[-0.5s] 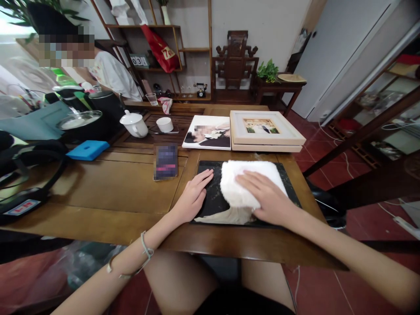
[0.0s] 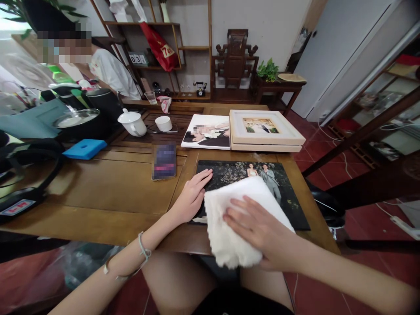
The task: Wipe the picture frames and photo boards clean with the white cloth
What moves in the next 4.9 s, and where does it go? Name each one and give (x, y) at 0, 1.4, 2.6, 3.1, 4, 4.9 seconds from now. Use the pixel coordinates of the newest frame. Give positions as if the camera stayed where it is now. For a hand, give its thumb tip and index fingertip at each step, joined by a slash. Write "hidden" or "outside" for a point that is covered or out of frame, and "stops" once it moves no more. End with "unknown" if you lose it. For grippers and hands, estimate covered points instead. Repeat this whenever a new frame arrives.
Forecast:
white folded cloth: (244, 219) (279, 180) (251, 201) (249, 196) (242, 198) (233, 207)
right hand: (253, 249)/(224, 217) (277, 198)/(261, 175) (261, 228)/(235, 199) (248, 224)/(228, 192) (254, 224)/(224, 200) (226, 236)/(216, 202)

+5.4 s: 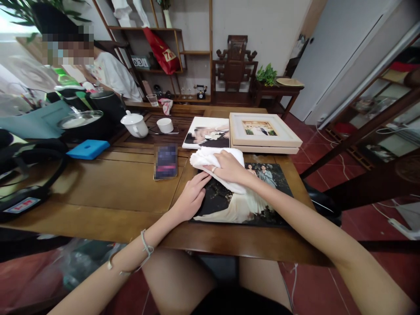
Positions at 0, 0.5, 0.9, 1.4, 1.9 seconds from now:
white folded cloth: (219, 166) (255, 166) (238, 201) (248, 196) (263, 169)
right hand: (204, 165)/(213, 166) (246, 179)/(244, 166) (247, 226)/(225, 199) (249, 223)/(229, 193) (257, 183)/(250, 164)

